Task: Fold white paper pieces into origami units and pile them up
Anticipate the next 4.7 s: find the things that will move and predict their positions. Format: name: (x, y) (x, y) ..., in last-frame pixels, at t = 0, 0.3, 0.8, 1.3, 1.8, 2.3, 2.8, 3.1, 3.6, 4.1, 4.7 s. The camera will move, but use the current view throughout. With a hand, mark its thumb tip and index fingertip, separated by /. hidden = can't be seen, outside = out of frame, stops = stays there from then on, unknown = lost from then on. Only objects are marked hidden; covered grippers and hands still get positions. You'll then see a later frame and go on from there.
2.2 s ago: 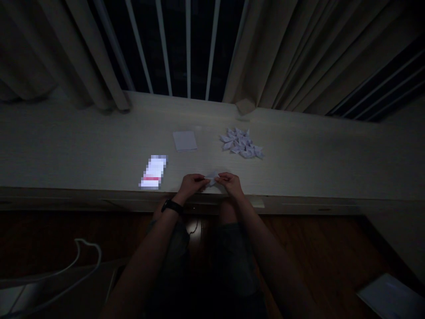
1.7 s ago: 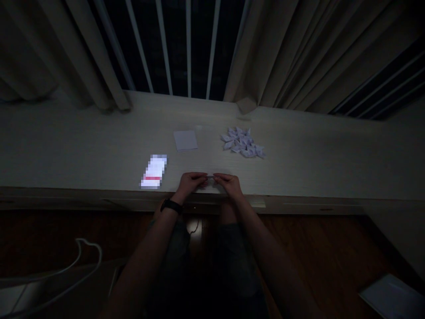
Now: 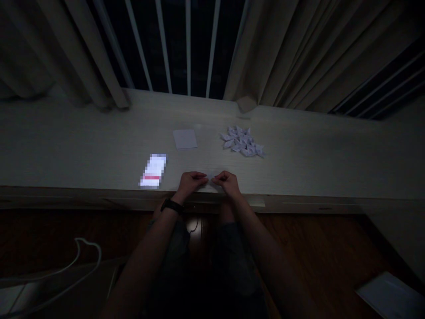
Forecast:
right hand: (212, 180)/(217, 180) (212, 179)/(217, 181) (210, 180)/(215, 178) (210, 181)/(214, 174) (209, 182)/(212, 173) (210, 183)/(214, 176) (211, 182)/(214, 174) (212, 181)/(214, 173) (212, 176)/(211, 171) (213, 176)/(213, 173) (212, 179)/(212, 176)

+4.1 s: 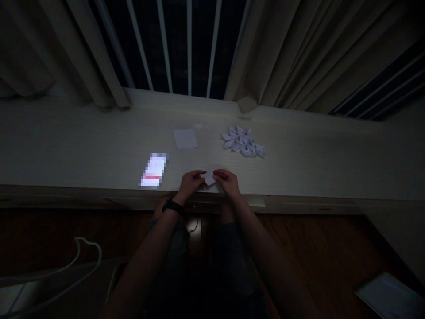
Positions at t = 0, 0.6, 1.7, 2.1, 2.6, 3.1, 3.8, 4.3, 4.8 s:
right hand: (214, 176)/(214, 173) (213, 180)/(213, 177) (213, 177)/(213, 177) (213, 179)/(214, 176) (212, 179)/(212, 174) (211, 182)/(212, 175) (211, 178)/(209, 179) (211, 179)/(211, 180) (214, 178)/(213, 182)

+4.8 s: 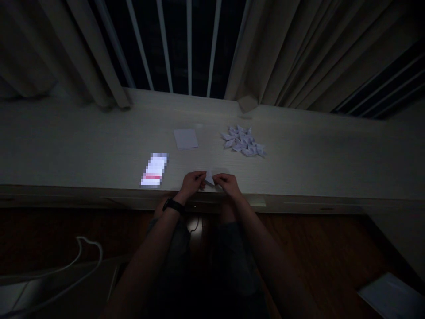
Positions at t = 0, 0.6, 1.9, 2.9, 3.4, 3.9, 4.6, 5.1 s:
left hand: (206, 175)/(208, 174) (207, 176)/(209, 174) (208, 177)/(208, 172) (210, 182)/(206, 175) (210, 183)/(207, 181) (209, 181)/(207, 184) (211, 182)/(208, 184) (209, 183)/(210, 180)
right hand: (214, 178)/(213, 181) (213, 181)/(212, 180) (212, 178)/(210, 172) (210, 179)/(212, 175) (211, 181)/(212, 180) (211, 178)/(212, 178) (212, 176)/(212, 179) (211, 175)/(212, 174)

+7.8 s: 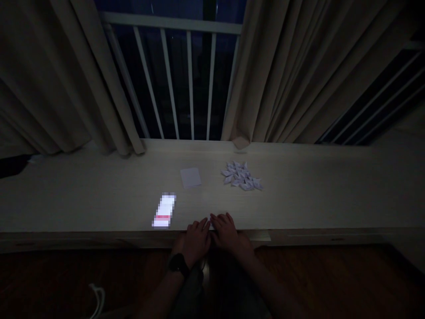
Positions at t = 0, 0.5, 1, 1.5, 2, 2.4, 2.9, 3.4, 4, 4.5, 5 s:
small folded white paper: (211, 225) (210, 224) (213, 221) (214, 221) (214, 224) (214, 221) (213, 216) stops
left hand: (208, 235)/(212, 222) (206, 237)/(213, 223) (209, 237)/(214, 223) (209, 232)/(214, 222) (210, 230)/(213, 221) (212, 220)/(212, 217) (211, 214)/(211, 216) (211, 213)/(210, 215) (211, 217)/(213, 216) (208, 217)/(210, 216) (208, 219)/(212, 217)
right hand: (213, 232)/(210, 217) (216, 234)/(211, 222) (218, 237)/(212, 222) (219, 232)/(216, 222) (220, 232)/(216, 223) (219, 224)/(216, 220) (220, 218)/(214, 213) (218, 219)/(212, 216) stops

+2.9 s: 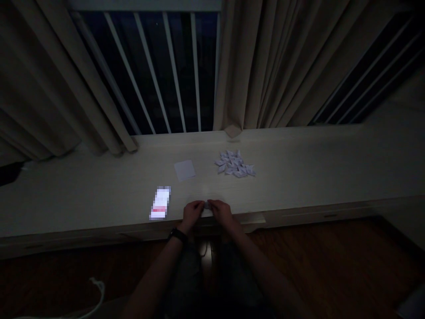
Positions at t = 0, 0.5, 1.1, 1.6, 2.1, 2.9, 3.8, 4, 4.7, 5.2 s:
left hand: (203, 203)/(205, 205) (204, 202)/(204, 204) (203, 206)/(206, 204) (201, 206)/(203, 205) (201, 208)/(205, 206) (198, 209)/(199, 209) (201, 211)/(201, 211) (201, 207)/(201, 209) (204, 211)/(201, 212) (204, 210)/(201, 207)
right hand: (213, 206)/(208, 202) (211, 207)/(206, 205) (209, 207)/(204, 204) (210, 207)/(206, 206) (210, 207)/(206, 205) (217, 208)/(213, 207) (212, 208)/(210, 209) (212, 206)/(213, 208) stops

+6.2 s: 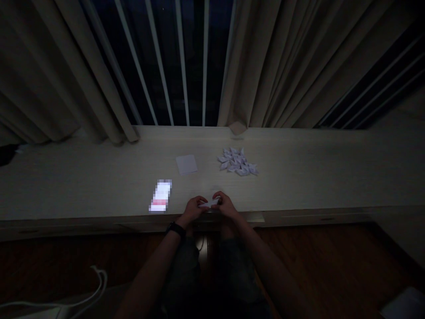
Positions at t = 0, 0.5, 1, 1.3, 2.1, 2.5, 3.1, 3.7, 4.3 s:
left hand: (208, 208)/(207, 202) (207, 207)/(206, 199) (208, 207)/(206, 200) (204, 207)/(203, 201) (203, 205)/(200, 205) (203, 202)/(201, 204) (200, 201)/(199, 199) (203, 202)/(203, 199) (205, 203)/(206, 199)
right hand: (213, 206)/(214, 199) (211, 206)/(215, 199) (213, 204)/(215, 197) (212, 204)/(212, 199) (212, 201)/(211, 202) (213, 199)/(210, 201) (209, 205)/(207, 203) (207, 205)/(204, 202) (208, 203)/(207, 203)

